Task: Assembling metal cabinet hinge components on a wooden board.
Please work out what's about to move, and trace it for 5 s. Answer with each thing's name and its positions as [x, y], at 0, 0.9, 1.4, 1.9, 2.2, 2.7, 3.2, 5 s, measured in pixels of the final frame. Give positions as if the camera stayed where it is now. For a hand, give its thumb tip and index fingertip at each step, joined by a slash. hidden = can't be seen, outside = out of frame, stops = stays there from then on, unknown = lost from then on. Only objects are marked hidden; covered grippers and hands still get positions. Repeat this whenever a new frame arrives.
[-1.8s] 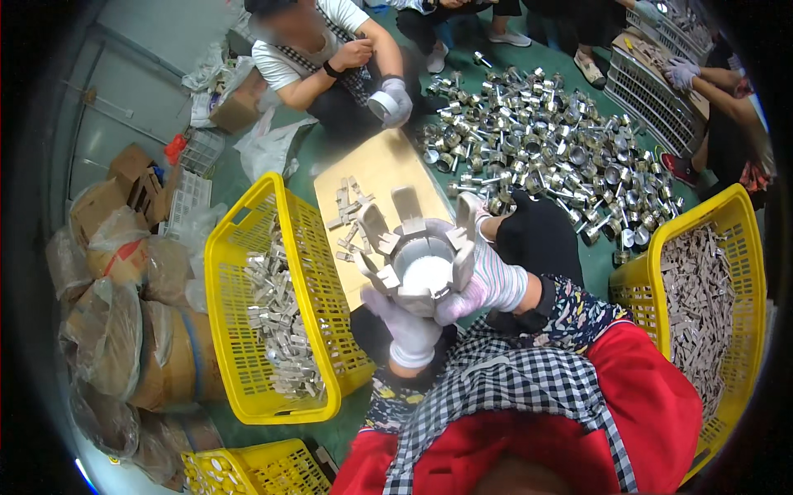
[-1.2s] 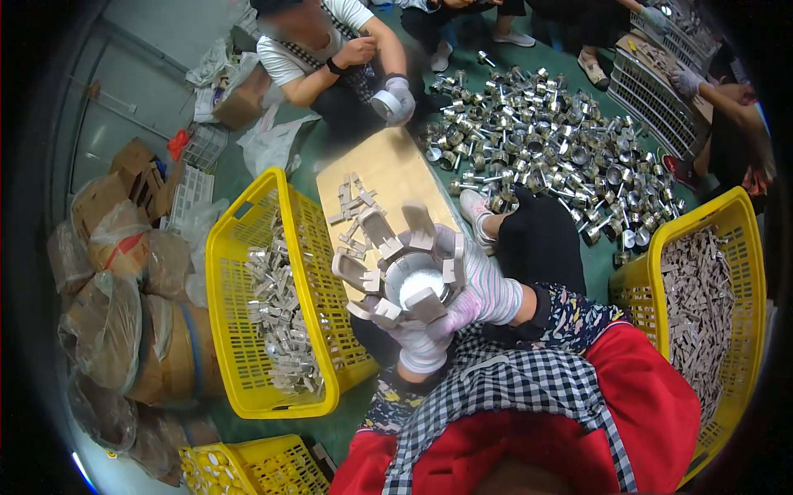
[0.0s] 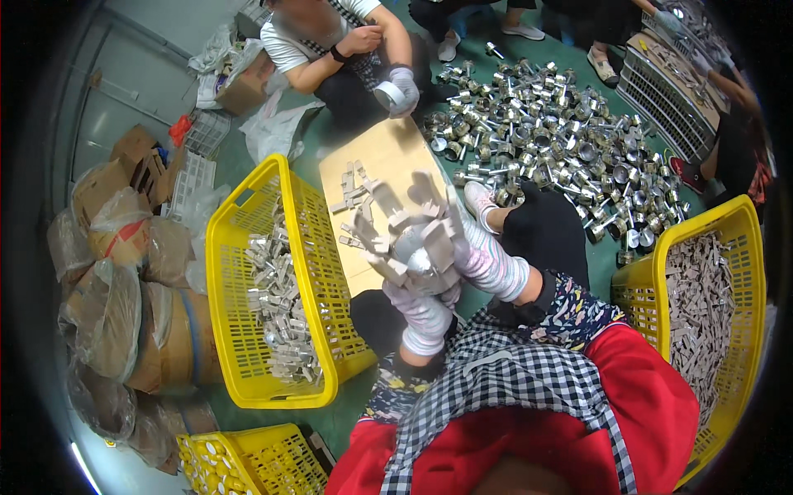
metal cup ringed with grey clips: [410, 243] [451, 226] [398, 233] [358, 254] [278, 267] [286, 239] [277, 245] hidden
left hand: [385, 285]/[399, 234] [421, 252]/[450, 224] [447, 268]/[451, 262] [393, 293]/[395, 293] [301, 284]/[308, 287] [281, 250]/[291, 259] [311, 250]/[317, 250] [404, 167]/[416, 175]
right hand: [450, 268]/[415, 195] [468, 255]/[445, 199] [425, 237]/[407, 219] [377, 235]/[374, 250] [470, 244]/[469, 224] [499, 256]/[507, 236] [524, 251]/[521, 231] [544, 245]/[543, 234]

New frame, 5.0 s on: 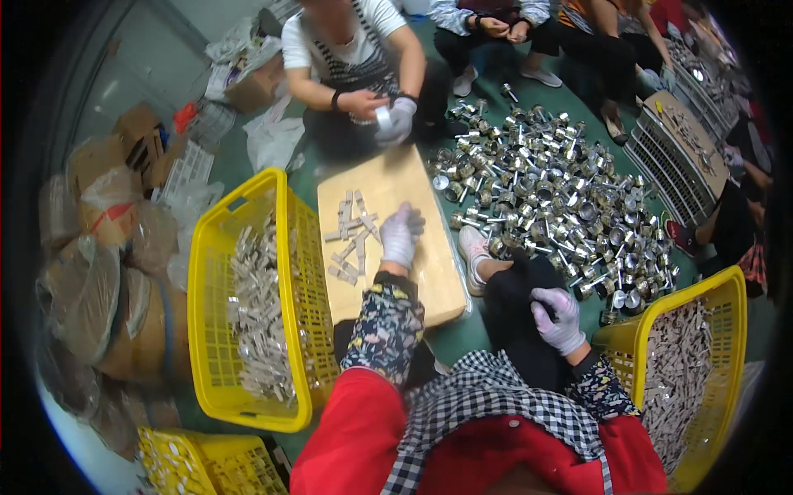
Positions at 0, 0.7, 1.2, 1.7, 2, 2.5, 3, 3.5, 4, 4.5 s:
grey spring hinge clip: hidden hidden [377, 237] [456, 268] [449, 275] [446, 285] [453, 283] [448, 286] hidden hidden
grey spring hinge clip: [362, 256] [362, 256] [362, 256] [362, 256] [362, 256] [362, 256] [362, 256] [362, 256] [358, 245] [391, 268]
left hand: [409, 202]/[418, 212] [480, 320]/[484, 314] [480, 319]/[480, 317] [459, 303]/[471, 309] [456, 303]/[467, 313] [460, 305]/[468, 311] [460, 304]/[470, 311] [462, 303]/[472, 306] [491, 307]/[499, 307] [477, 307]/[478, 303]
right hand: [537, 304]/[538, 294] [380, 222]/[386, 209] [392, 236]/[395, 232] [486, 255]/[484, 249] [468, 265]/[469, 262] [465, 272]/[469, 273] [471, 271]/[478, 267] [472, 273]/[488, 257] [388, 238]/[373, 234] [421, 258]/[410, 247]

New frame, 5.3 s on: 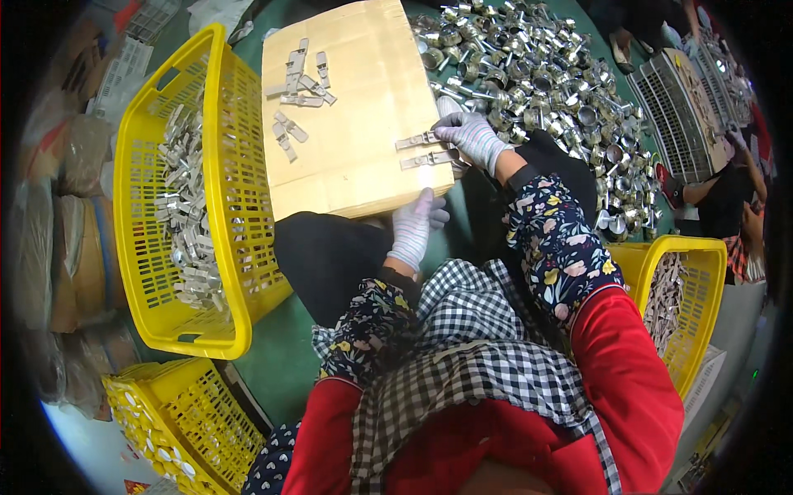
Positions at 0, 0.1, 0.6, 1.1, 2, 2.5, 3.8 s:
grey spring hinge clip: hidden hidden hidden hidden hidden [387, 125] [456, 92]
grey spring hinge clip: [285, 141] [285, 141] [285, 141] [285, 141] [314, 173] [320, 181] [320, 181]
grey spring hinge clip: [281, 90] [281, 90] [281, 90] [281, 90] [311, 137] [324, 127] [324, 127]
left hand: [427, 188]/[439, 202] [428, 188]/[439, 203] [428, 188]/[440, 198] [449, 192]/[456, 192] [462, 195]/[461, 185] [474, 187]/[466, 180] [435, 188]/[446, 198]
right hand: [437, 132]/[435, 129] [436, 131]/[436, 129] [440, 130]/[444, 129] [353, 144]/[348, 98] [332, 157]/[337, 140] [385, 124]/[387, 117] [465, 76]/[461, 75]

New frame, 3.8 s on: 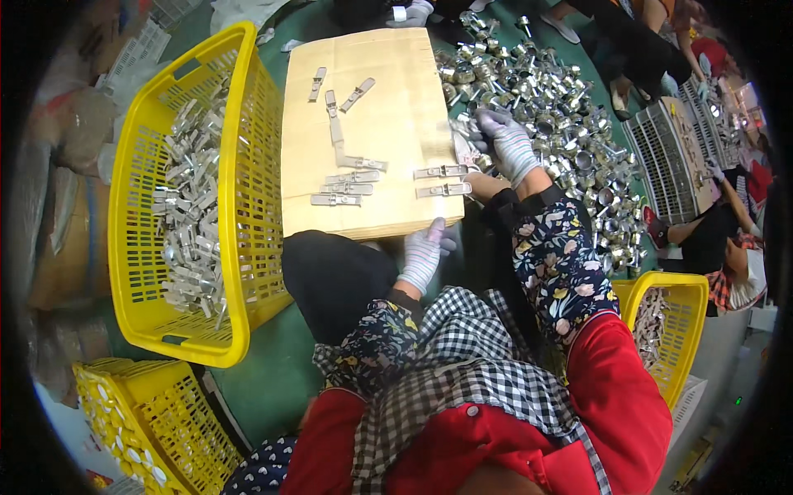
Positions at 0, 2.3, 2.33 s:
grey spring hinge clip: [468, 129] [429, 155] [429, 155]
right hand: [480, 115]/[474, 113] [444, 151]/[455, 149] [444, 151]/[454, 148]

